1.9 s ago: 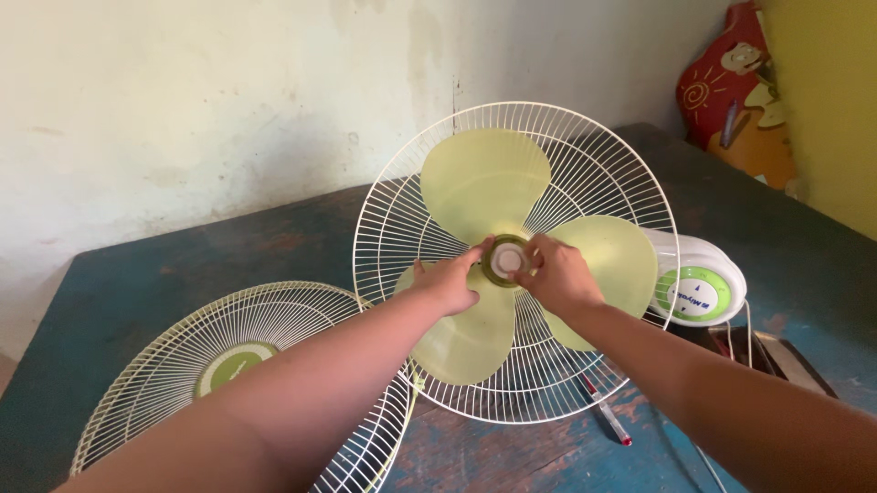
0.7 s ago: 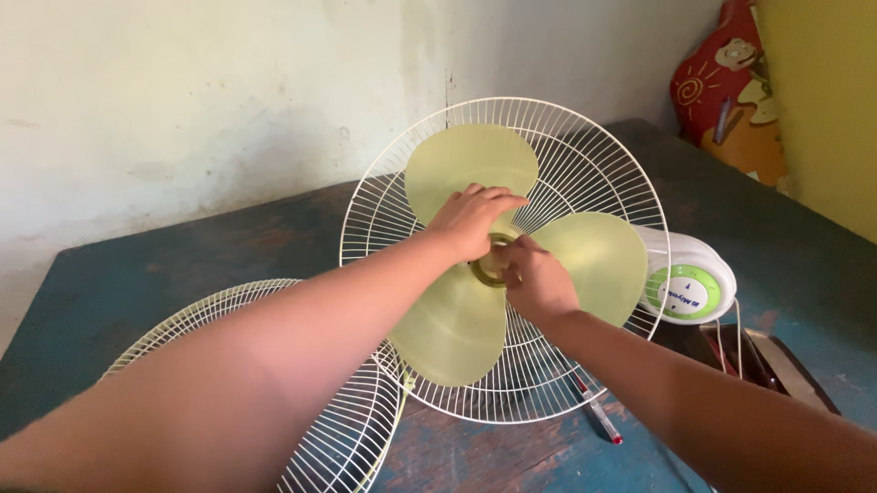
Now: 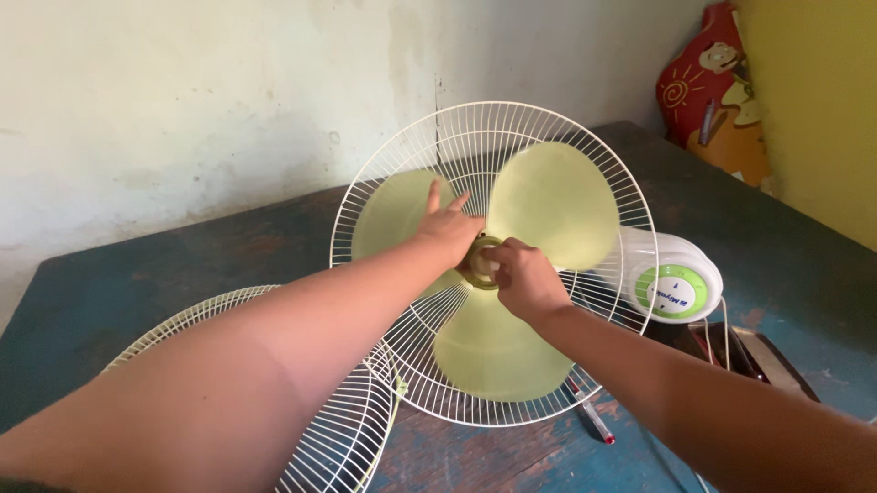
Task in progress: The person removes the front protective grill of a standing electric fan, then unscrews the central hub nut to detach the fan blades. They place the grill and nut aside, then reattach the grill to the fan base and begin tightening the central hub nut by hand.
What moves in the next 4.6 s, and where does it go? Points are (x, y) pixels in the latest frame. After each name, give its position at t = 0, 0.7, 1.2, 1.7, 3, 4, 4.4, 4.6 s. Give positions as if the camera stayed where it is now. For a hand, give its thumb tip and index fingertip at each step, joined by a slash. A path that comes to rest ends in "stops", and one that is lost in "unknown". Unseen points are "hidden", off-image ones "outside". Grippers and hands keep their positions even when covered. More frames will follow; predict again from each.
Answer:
left hand: (465, 258)/(476, 235) (465, 253)/(467, 252) stops
right hand: (502, 274)/(481, 256) (487, 276)/(493, 256) (488, 263)/(488, 251) (491, 267)/(479, 243) (487, 277)/(479, 250) (491, 272)/(490, 253) (493, 272)/(476, 255) (480, 270)/(489, 252)

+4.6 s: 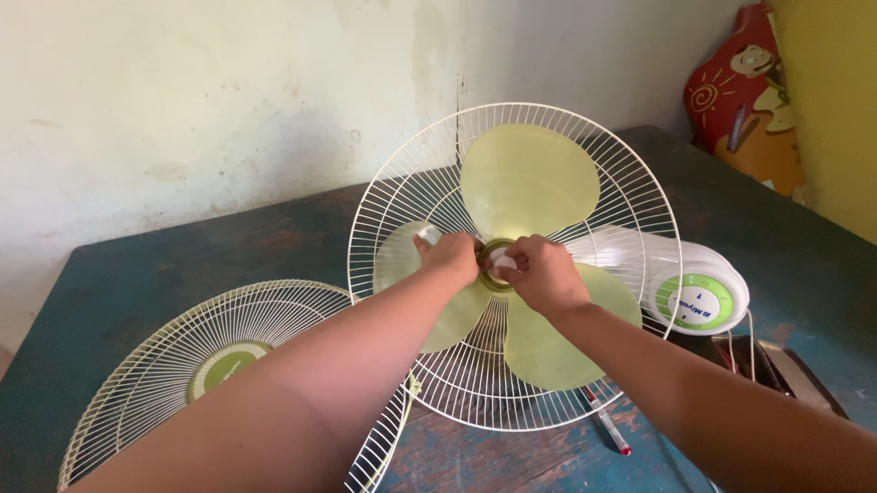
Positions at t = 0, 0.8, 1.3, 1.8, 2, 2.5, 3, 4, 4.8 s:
left hand: (484, 264)/(482, 257) (475, 263)/(479, 259) (484, 264)/(483, 259) (479, 266)/(475, 244) (487, 273)/(478, 248) (501, 283)/(511, 264) (487, 275)/(502, 251) (477, 281)/(490, 249) (469, 286)/(486, 263)
right hand: (498, 273)/(508, 255) (501, 271)/(514, 259) (510, 277)/(500, 257) (504, 283)/(511, 250) (524, 280)/(525, 240) (524, 274)/(518, 246) (517, 280)/(516, 255) (509, 279)/(504, 249) (503, 273)/(514, 258)

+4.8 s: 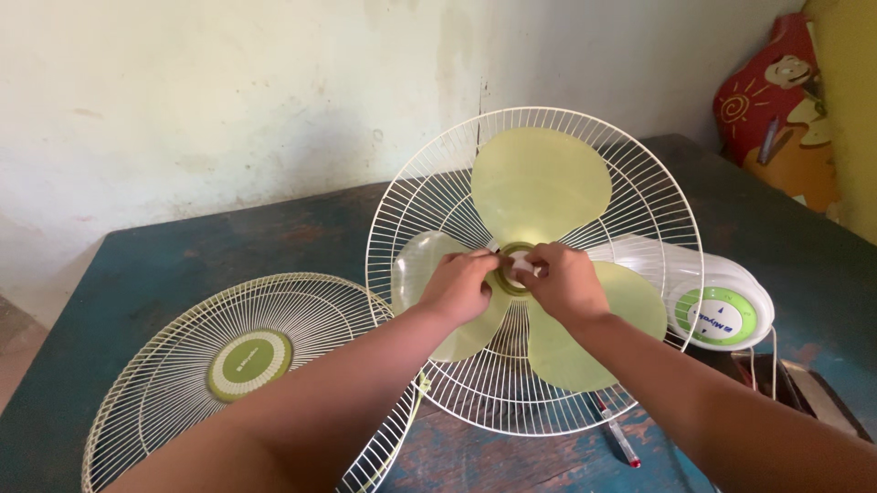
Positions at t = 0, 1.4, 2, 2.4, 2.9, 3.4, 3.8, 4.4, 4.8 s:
right hand: (517, 276)/(529, 262) (522, 279)/(537, 261) (523, 278)/(533, 256) (517, 275)/(529, 257) (522, 278)/(516, 256) (525, 281)/(508, 260) (518, 277)/(533, 263) (526, 280)/(532, 265) (527, 279)/(524, 256)

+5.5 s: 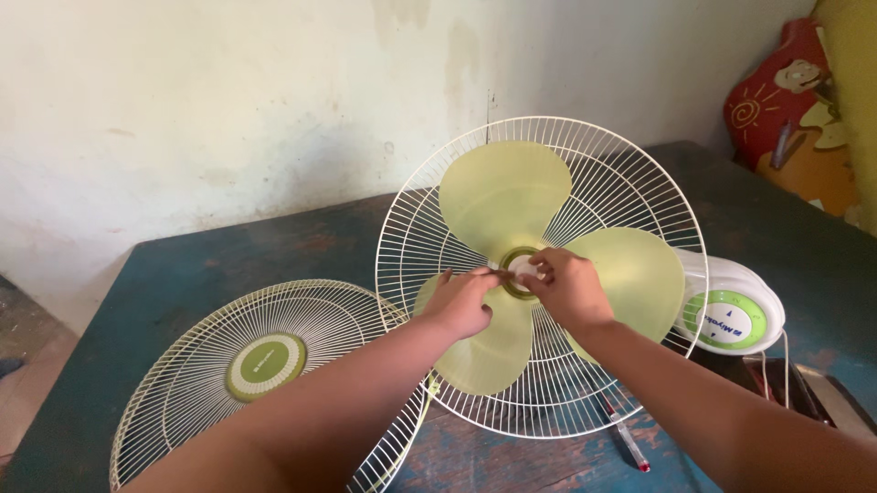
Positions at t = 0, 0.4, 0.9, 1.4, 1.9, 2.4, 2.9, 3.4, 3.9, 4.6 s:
right hand: (522, 279)/(533, 258) (530, 279)/(528, 259) (532, 286)/(517, 256) (530, 284)/(513, 256) (523, 286)/(540, 268) (527, 280)/(524, 259) (526, 279)/(518, 261) (531, 273)/(521, 250) (520, 281)/(540, 266) (525, 285)/(536, 263)

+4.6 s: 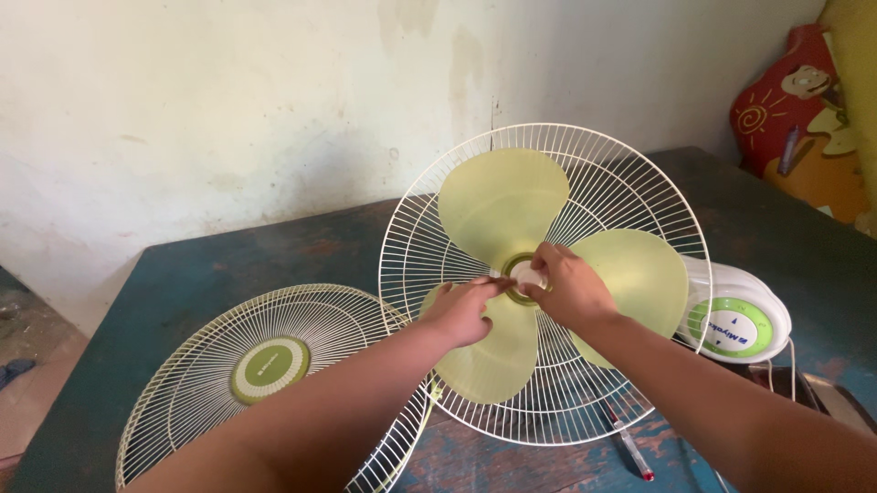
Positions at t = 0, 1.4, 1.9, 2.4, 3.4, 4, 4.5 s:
left hand: (484, 323)/(512, 280) (538, 301)/(547, 281) (512, 285)/(518, 256) (530, 296)/(536, 255) (515, 292)/(527, 266) (511, 284)/(522, 259) (507, 275)/(508, 268)
right hand: (527, 290)/(539, 268) (566, 288)/(566, 268) (555, 293)/(544, 275) (552, 294)/(544, 254) (549, 282)/(540, 272) (538, 281)/(541, 273) (532, 279)/(534, 263)

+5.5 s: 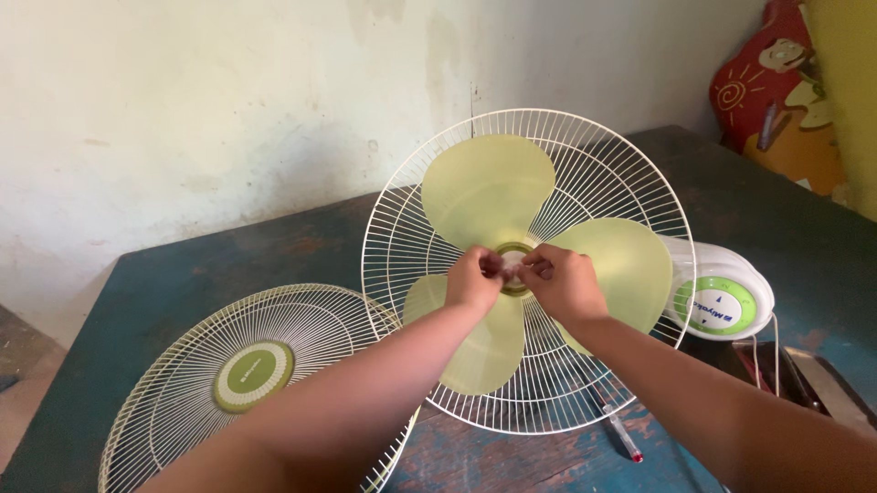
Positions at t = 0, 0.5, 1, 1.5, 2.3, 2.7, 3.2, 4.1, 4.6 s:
white plastic hub nut: (513, 267) (512, 267) (514, 268) (516, 269) (516, 266) (517, 270) (499, 297) (466, 363) (445, 402)
left hand: (508, 273)/(496, 263) (507, 277)/(495, 266) (499, 274)/(506, 259) (504, 274)/(503, 263) (495, 280)/(501, 261) (474, 288)/(481, 270) (424, 317)/(433, 294) (385, 373)/(385, 345) (369, 437)/(363, 389)
right hand: (523, 271)/(527, 260) (519, 273)/(522, 256) (520, 273)/(525, 255) (520, 271)/(518, 255) (507, 284)/(525, 260) (518, 286)/(530, 273) (527, 302)/(509, 302) (483, 361)/(460, 361) (459, 403)/(441, 398)

